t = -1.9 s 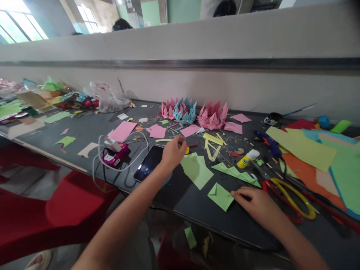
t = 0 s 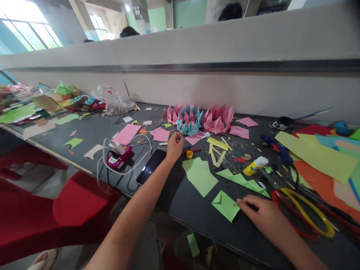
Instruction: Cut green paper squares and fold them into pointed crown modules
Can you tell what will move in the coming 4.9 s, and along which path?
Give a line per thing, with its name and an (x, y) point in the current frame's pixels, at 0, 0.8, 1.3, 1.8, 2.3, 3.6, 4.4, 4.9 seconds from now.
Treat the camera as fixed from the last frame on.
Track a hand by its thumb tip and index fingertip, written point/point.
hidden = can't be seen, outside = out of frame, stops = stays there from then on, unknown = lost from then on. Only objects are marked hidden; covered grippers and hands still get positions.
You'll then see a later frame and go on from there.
red and yellow scissors: (289, 202) (289, 202) (289, 202) (289, 202) (289, 202) (312, 186) (260, 203) (262, 203)
light green paper square: (200, 176) (200, 176) (195, 172) (195, 171) (195, 170) (193, 162) (192, 160) (190, 168)
left hand: (182, 138)/(183, 133) (199, 179)/(195, 169) (192, 175)/(194, 164) (190, 174)/(194, 163) (191, 172)/(194, 161) (197, 167)/(193, 157) (192, 160)/(195, 160) (188, 169)/(189, 159)
right hand: (236, 198)/(242, 213) (235, 199)/(243, 215) (236, 200)/(242, 214) (237, 199)/(242, 214) (236, 199)/(241, 213) (303, 195)/(311, 189) (268, 214)/(263, 200) (266, 212)/(263, 201)

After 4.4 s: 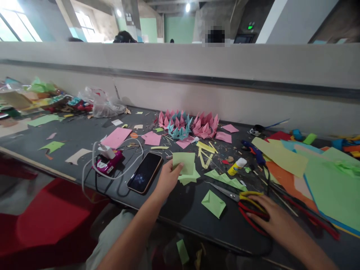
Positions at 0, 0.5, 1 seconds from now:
red and yellow scissors: (243, 200) (244, 200) (261, 195)
light green paper square: (184, 163) (183, 171) (179, 168)
left hand: (184, 163)/(186, 164) (179, 172)/(180, 163) (192, 183)/(192, 172)
right hand: (249, 209)/(245, 198) (247, 208)/(245, 198) (263, 204)/(263, 195)

